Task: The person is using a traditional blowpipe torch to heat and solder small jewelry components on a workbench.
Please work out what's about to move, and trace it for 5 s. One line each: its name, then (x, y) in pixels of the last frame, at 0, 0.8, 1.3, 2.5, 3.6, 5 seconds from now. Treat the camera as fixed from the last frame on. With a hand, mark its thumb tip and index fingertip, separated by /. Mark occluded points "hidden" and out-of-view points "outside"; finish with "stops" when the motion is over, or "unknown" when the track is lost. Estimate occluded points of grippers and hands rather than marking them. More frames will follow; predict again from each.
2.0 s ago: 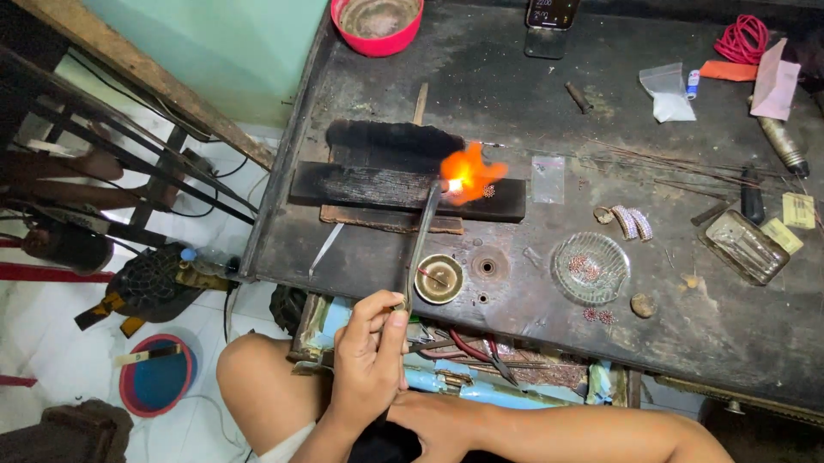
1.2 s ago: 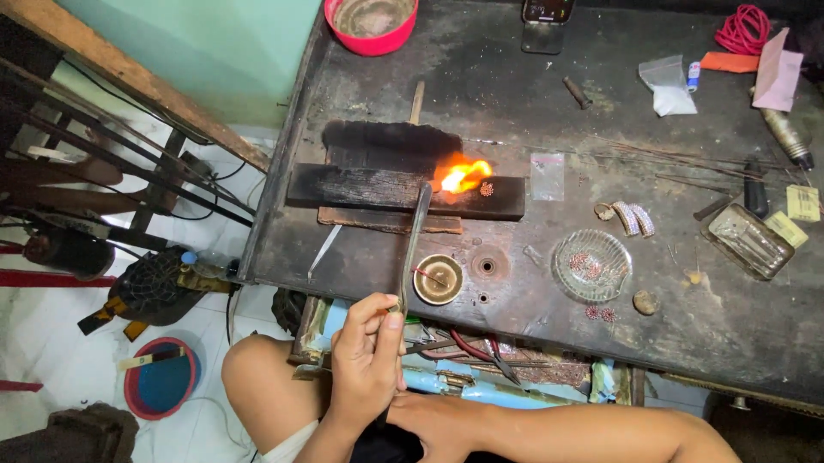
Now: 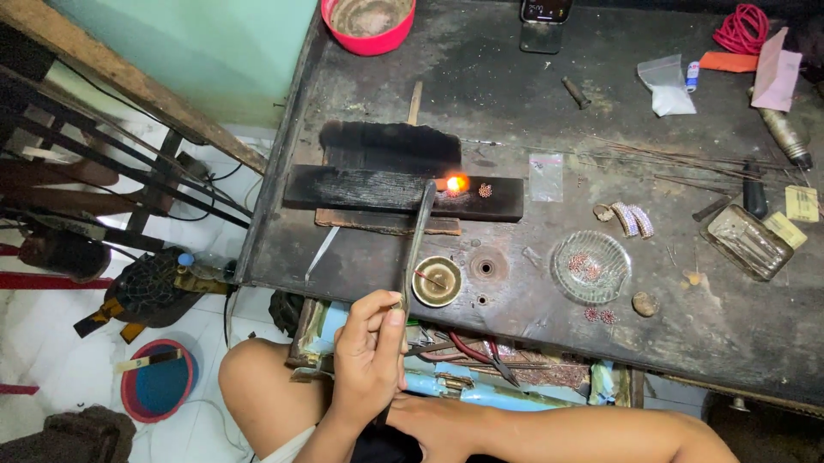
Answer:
metal blowpipe torch with black hose: (409, 265) (405, 267) (410, 264) (411, 264) (411, 264) (434, 273)
left hand: (396, 317)/(401, 301) (390, 322)/(396, 304) (395, 318)/(398, 301) (397, 318)/(398, 301) (397, 317)/(401, 300) (418, 326)/(423, 307)

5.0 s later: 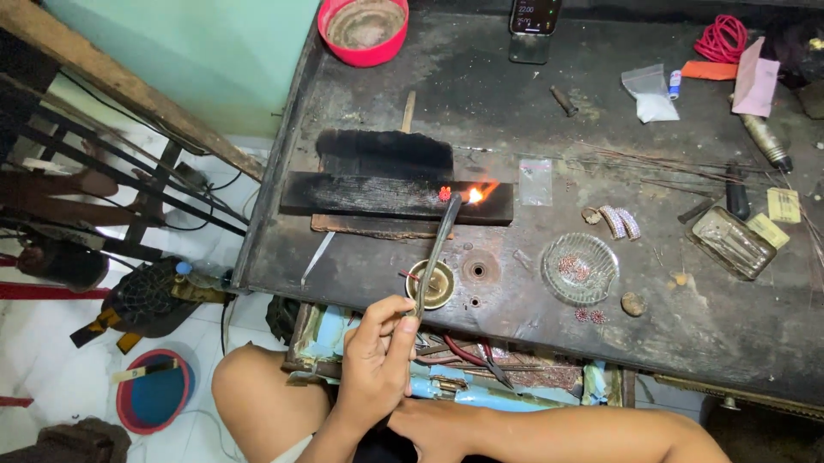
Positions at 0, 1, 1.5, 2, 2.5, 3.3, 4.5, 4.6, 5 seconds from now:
right hand: outside/(371, 423) outside/(368, 420) outside/(374, 426) outside/(374, 427) outside/(375, 426) stops

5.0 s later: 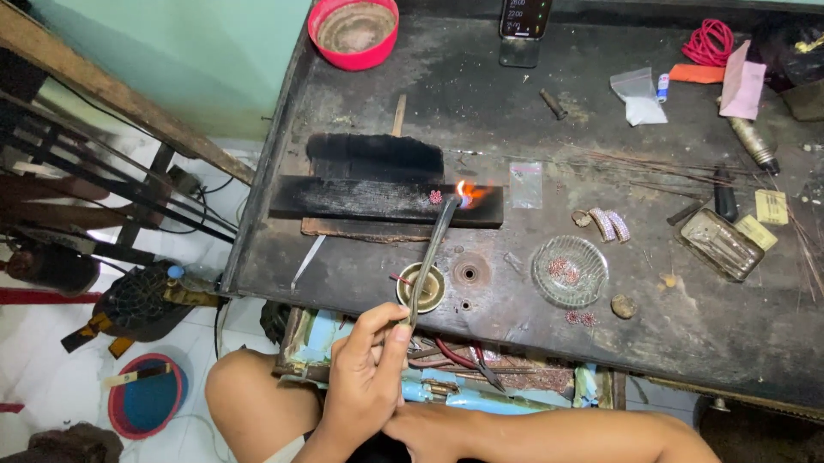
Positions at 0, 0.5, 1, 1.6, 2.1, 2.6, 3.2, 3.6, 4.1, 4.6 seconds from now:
right hand: outside/(362, 432) (390, 462)/(367, 435) outside/(376, 440) outside/(361, 432) stops

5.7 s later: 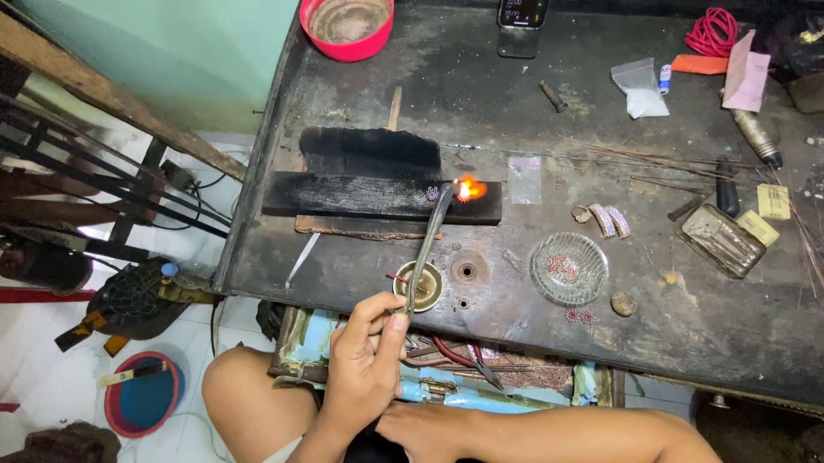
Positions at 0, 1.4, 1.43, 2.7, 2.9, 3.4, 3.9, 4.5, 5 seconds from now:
metal blowpipe torch with black hose: (418, 268) (414, 263) (413, 263) (407, 255) (336, 271) outside (206, 149) (255, 129) (255, 129)
left hand: (400, 322)/(407, 305) (398, 314)/(401, 298) (399, 314)/(402, 298) (389, 300)/(396, 285) (320, 325)/(322, 302) outside (196, 169)/(203, 177) (205, 217)/(221, 237) (206, 220)/(222, 240)
right hand: outside/(362, 435) outside/(360, 431) outside/(359, 431) outside/(353, 414) outside/(339, 413) (361, 428)/(347, 400) (371, 417)/(351, 377) (370, 400)/(345, 381) (366, 404)/(349, 385)

